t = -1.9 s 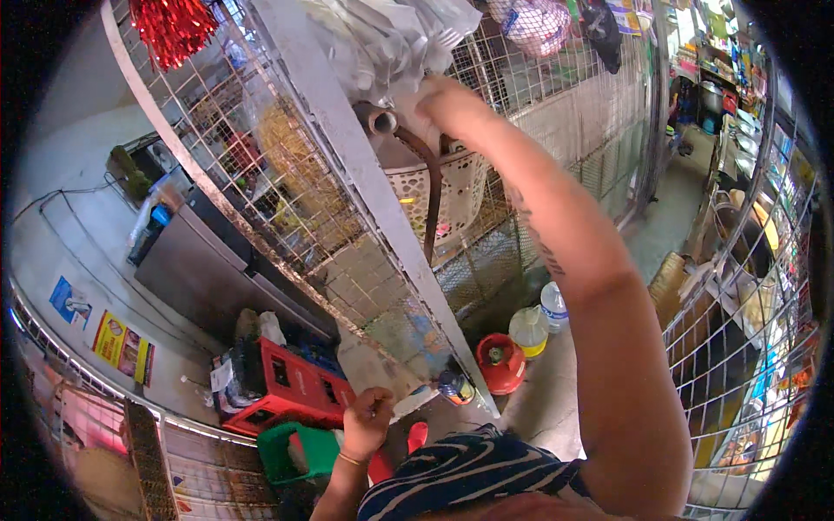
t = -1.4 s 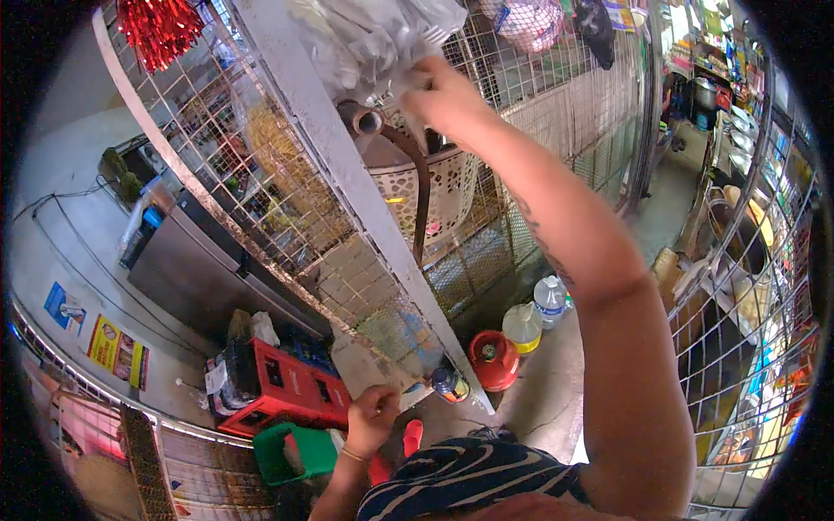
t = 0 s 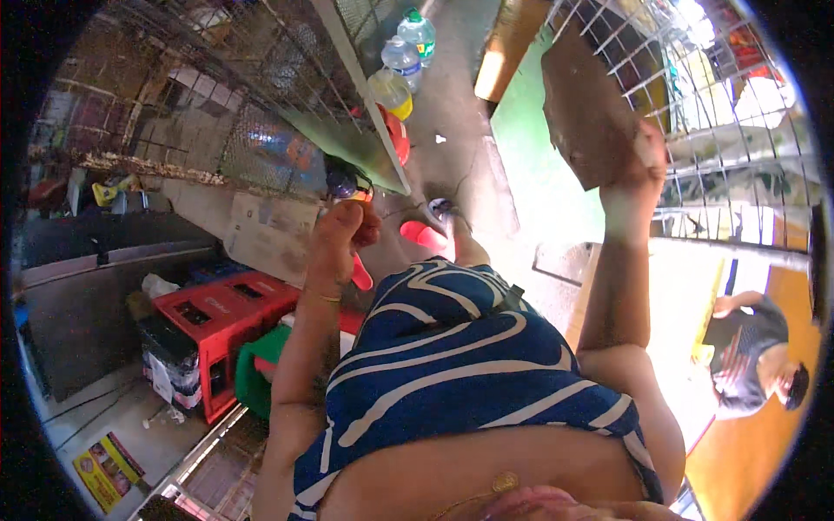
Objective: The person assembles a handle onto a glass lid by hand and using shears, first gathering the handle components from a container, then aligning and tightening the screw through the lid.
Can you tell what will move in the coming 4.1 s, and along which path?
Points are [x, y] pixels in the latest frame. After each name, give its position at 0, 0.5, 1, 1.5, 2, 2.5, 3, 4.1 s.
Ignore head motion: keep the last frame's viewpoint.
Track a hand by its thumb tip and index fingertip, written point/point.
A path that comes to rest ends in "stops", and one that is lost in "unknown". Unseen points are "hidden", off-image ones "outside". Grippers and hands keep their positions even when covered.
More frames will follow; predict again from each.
yellow cardboard card of lid knobs: [586, 107] [477, 236] [577, 266] [554, 296] [539, 300] [545, 281] [580, 288] [567, 298]
black lid knob: hidden [506, 251] [583, 285] [576, 301] hidden hidden hidden [581, 322]
round metal knob base ring: hidden [496, 247] [580, 279] [570, 294] hidden hidden hidden [577, 321]
left hand: [355, 205]/[371, 204] [446, 259]/[459, 234] [514, 284]/[525, 266] [512, 306]/[522, 280] [503, 320]/[513, 271] [481, 285]/[482, 261] [523, 333]/[533, 273] [539, 307]/[547, 264]
right hand: [620, 140]/[626, 118] [484, 316]/[469, 305] [625, 283]/[627, 250] [608, 275]/[634, 255] [560, 284]/[581, 252] [571, 304]/[601, 305] [588, 299]/[619, 295] [594, 283]/[604, 255]

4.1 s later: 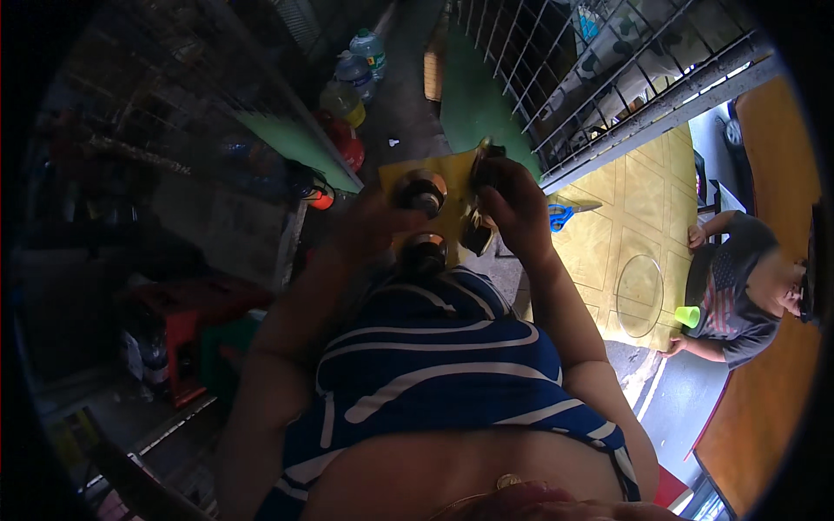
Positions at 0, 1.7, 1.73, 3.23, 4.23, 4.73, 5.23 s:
yellow cardboard card of lid knobs: [446, 206] [419, 221] [420, 222] [408, 211] [378, 190] [408, 207] [410, 220]
black lid knob: [478, 237] [479, 273] [480, 274] [471, 247] [545, 227] [584, 247] [598, 270]
round metal knob base ring: [473, 237] [473, 271] [475, 272] hidden [544, 227] [582, 248] [596, 270]
left hand: [422, 221]/[427, 182] [384, 219]/[388, 200] [382, 220]/[387, 202] [381, 226]/[378, 185] [313, 183]/[324, 156] [302, 193]/[325, 163] [314, 187]/[344, 161]
right hand: [483, 194]/[487, 166] [466, 225]/[463, 179] [466, 228]/[462, 181] [448, 264]/[450, 213] [508, 235]/[516, 217] [563, 230]/[534, 207] [563, 237]/[537, 219]

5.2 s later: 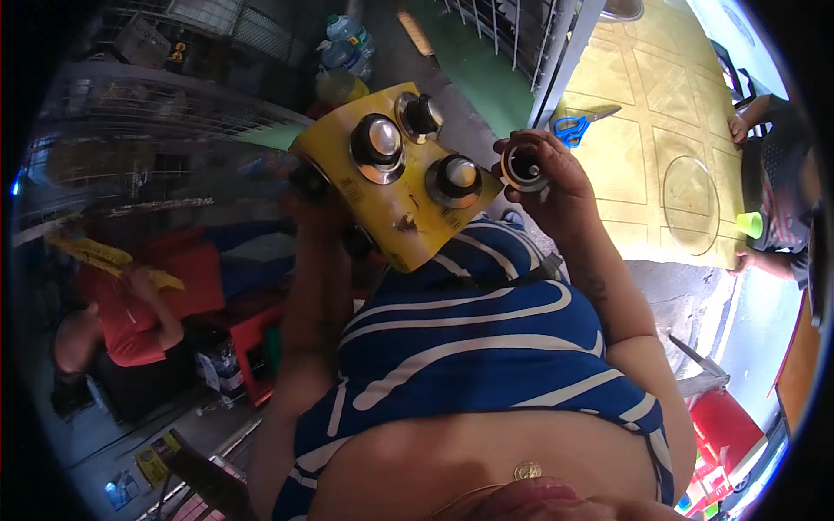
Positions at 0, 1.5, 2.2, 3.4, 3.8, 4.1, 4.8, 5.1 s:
yellow cardboard card of lid knobs: [395, 177] [396, 169] [404, 132] outside [124, 11] [118, 33] hidden hidden
black lid knob: [526, 165] [608, 166] [608, 186] stops
round metal knob base ring: [524, 167] [603, 165] [607, 188] stops
left hand: [292, 179]/[312, 146] [282, 176]/[309, 143] [314, 154]/[328, 131] [282, 207]/[282, 201] [300, 209]/[305, 210] [321, 215]/[327, 217] [372, 201]/[381, 214] [452, 200]/[452, 202]
right hand: [546, 147]/[516, 135] [606, 161]/[606, 154] [441, 168]/[410, 163] outside unknown

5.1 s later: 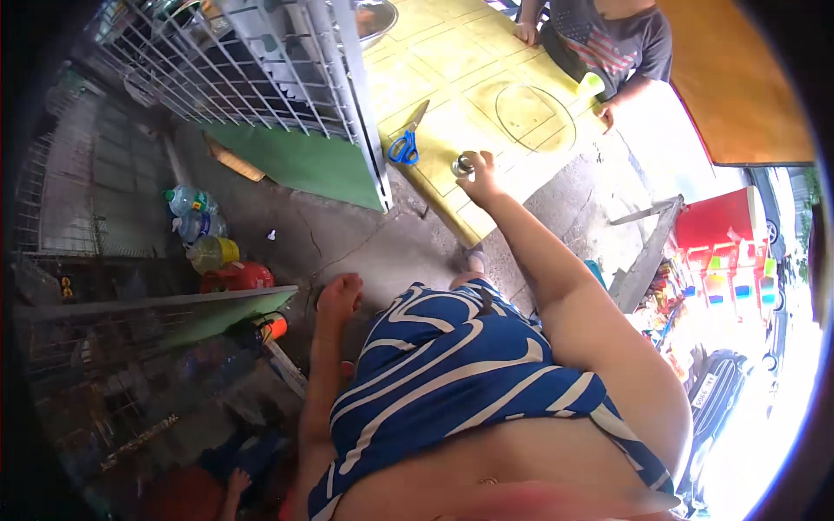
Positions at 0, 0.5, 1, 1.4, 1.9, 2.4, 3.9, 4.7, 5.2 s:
black lid knob: [465, 165] [508, 118] [522, 112] [512, 113] [513, 105] [508, 95] [509, 86] [512, 77] [509, 78]
round metal knob base ring: [463, 167] [498, 119] [472, 126] [475, 131] [478, 137] stops
blue-handled scissors: [409, 135] [409, 135] [409, 135] [409, 135] [408, 161] [500, 146] [508, 145] [508, 138] [500, 134]
small metal screw: hidden [482, 135] [494, 134] [487, 137] [494, 127] [494, 114] hidden hidden [498, 99]
left hand: [356, 279]/[357, 280] [479, 156]/[465, 142] [470, 140]/[450, 130] [486, 145]/[477, 130] [411, 179]/[402, 180] [499, 168]/[492, 155] [519, 162]/[495, 156] [509, 134]/[510, 141] [508, 140]/[501, 138]
right hand: [457, 183]/[464, 157] [497, 124]/[479, 128] [503, 123]/[486, 129] [498, 125]/[481, 132] [502, 112]/[489, 113] [496, 99]/[483, 100] [502, 92]/[489, 90] [510, 77]/[492, 80] [504, 82]/[490, 85]

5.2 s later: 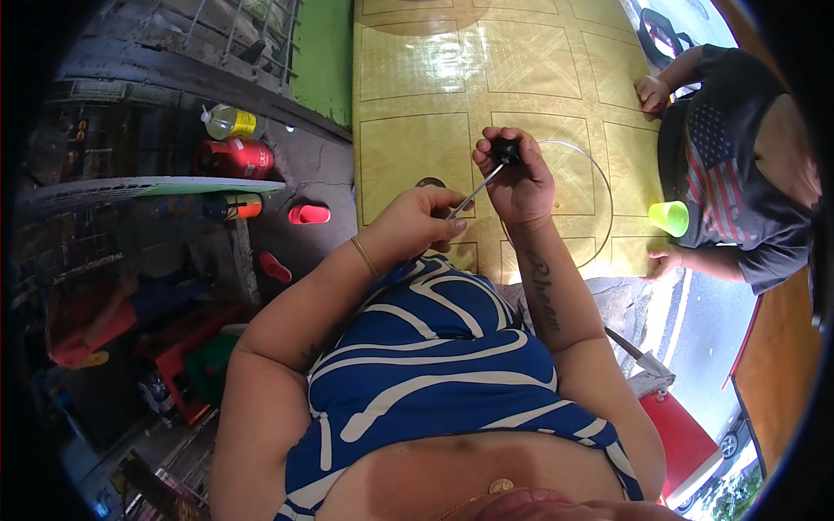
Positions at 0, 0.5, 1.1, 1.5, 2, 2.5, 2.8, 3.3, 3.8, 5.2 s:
black lid knob: [506, 152] [505, 140] [489, 181] [488, 187] [480, 190] [477, 189] [475, 188] [470, 183] [461, 192] [463, 207]
blue-handled scissors: [456, 212] [455, 205] [403, 183] [391, 178] [381, 171] [379, 180] [382, 180] [370, 157] stops
small metal screw: [504, 160] [500, 149] [481, 181] [479, 183] [468, 188] [466, 188] [465, 189] [460, 183] hidden hidden
left hand: [466, 225]/[471, 212] [466, 216]/[470, 205] [419, 193]/[436, 171] [417, 191]/[435, 178] [419, 184]/[427, 179] [417, 190]/[424, 185] [415, 192]/[420, 191] [435, 170]/[446, 154] [453, 185]/[450, 178] [454, 200]/[449, 203]
right hand: [532, 143]/[510, 135] [526, 131]/[507, 119] [494, 188]/[490, 166] [485, 204]/[493, 171] [478, 204]/[481, 173] [474, 205]/[475, 170] [473, 206]/[474, 171] [486, 174]/[469, 173] [477, 176]/[460, 180] [482, 187]/[479, 185]

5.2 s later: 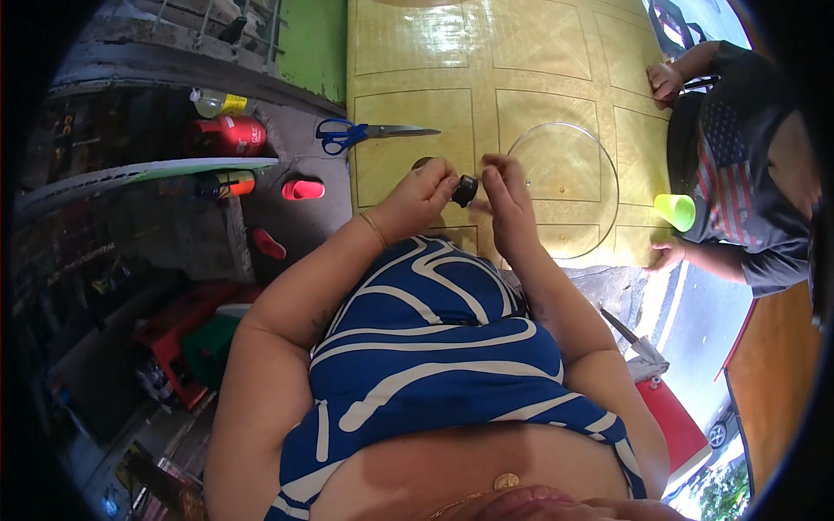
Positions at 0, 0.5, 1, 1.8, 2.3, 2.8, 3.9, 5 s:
black lid knob: [465, 190] [464, 196] [466, 202] [470, 193] [470, 192] [473, 191] [577, 255] [554, 244]
round metal knob base ring: [425, 165] [425, 165] [425, 165] [425, 165] [425, 165] [425, 165] [542, 192] [623, 276]
round glass lid: [559, 190] [559, 190] [559, 190] [559, 190] [559, 190] [559, 190] [545, 193] [596, 208]
small metal screw: hidden hidden hidden [461, 192] [460, 192] hidden hidden [584, 228]
left hand: [455, 182]/[450, 185] [455, 193]/[450, 196] [453, 198]/[449, 201] [457, 198]/[449, 189] [451, 194]/[448, 186] [443, 192]/[436, 199] [514, 187]/[507, 183] [577, 235]/[587, 223]
right hand: [486, 171]/[483, 167] [456, 212]/[466, 186] [464, 207]/[460, 194] [487, 180]/[467, 179] [487, 176]/[467, 180] [461, 206]/[474, 184] [591, 245]/[579, 243] [589, 208]/[564, 178]

